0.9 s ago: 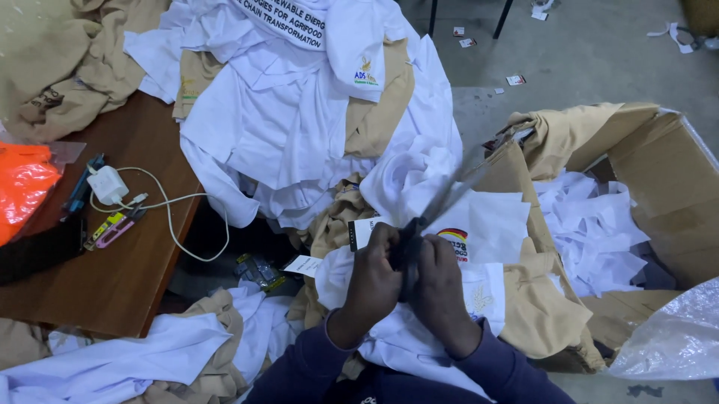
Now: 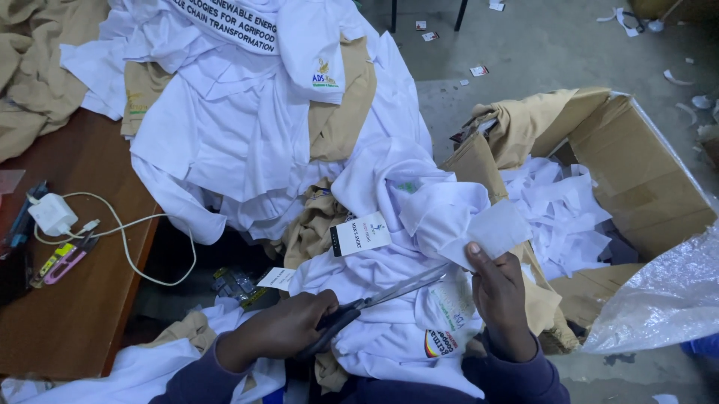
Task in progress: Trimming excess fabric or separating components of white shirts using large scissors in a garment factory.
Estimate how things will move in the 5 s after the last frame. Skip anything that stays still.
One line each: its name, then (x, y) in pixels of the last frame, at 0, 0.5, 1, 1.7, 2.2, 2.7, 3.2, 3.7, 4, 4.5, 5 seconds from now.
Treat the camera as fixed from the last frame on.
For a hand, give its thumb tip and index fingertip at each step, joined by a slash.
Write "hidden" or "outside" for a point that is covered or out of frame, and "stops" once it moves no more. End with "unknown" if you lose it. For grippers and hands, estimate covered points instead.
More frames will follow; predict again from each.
large black-handled scissors: (368, 302) (388, 280) (404, 277) (384, 279) (381, 288) (387, 290) (406, 280) (404, 298) (400, 302) (414, 292) (428, 287)
white embroidery backing sheet: (492, 233) (480, 249) (476, 257) (468, 268) (492, 255) (488, 257) (487, 264) (487, 274) (486, 275) (484, 277) (474, 288)
left hand: (333, 327)/(328, 320) (354, 313)/(353, 294) (369, 305)/(366, 296) (328, 299)/(339, 281) (353, 317)/(340, 304) (355, 325)/(345, 311) (377, 309)/(362, 299) (362, 334)/(359, 317) (373, 337)/(358, 326) (377, 334)/(370, 319) (397, 325)/(387, 313)
right hand: (470, 245)/(467, 256) (443, 269)/(438, 246) (437, 278)/(438, 249) (473, 253)/(474, 278) (481, 263)/(469, 260) (476, 268)/(470, 256) (471, 278)/(463, 262) (467, 293)/(461, 279) (464, 297)/(457, 298) (453, 301)/(445, 307) (436, 313)/(438, 301)

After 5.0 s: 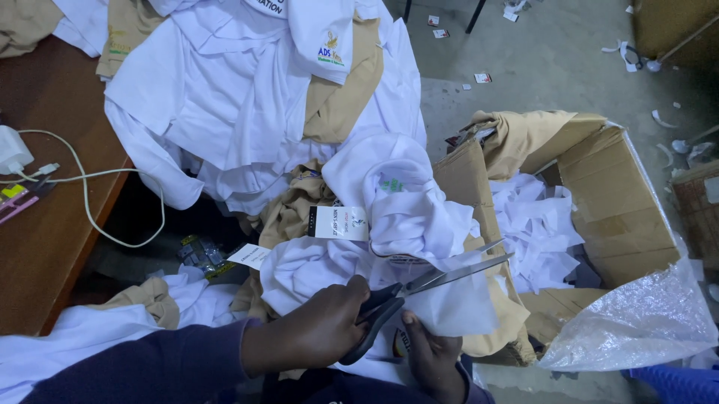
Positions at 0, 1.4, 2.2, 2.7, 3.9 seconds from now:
large black-handled scissors: (408, 288) (389, 288) (359, 289) (380, 271) (307, 186)
white shirt with embroidered logos and hang tag: (380, 249) (385, 250) (383, 247) (381, 245) (402, 240)
left hand: (371, 324)/(362, 310) (356, 338)/(353, 313) (336, 328)/(320, 319) (352, 312)/(346, 289) (351, 243)/(342, 224)
right hand: (410, 315)/(414, 303) (464, 253)/(451, 261) (454, 243)/(440, 259) (428, 268)/(408, 260) (342, 319)/(352, 319)

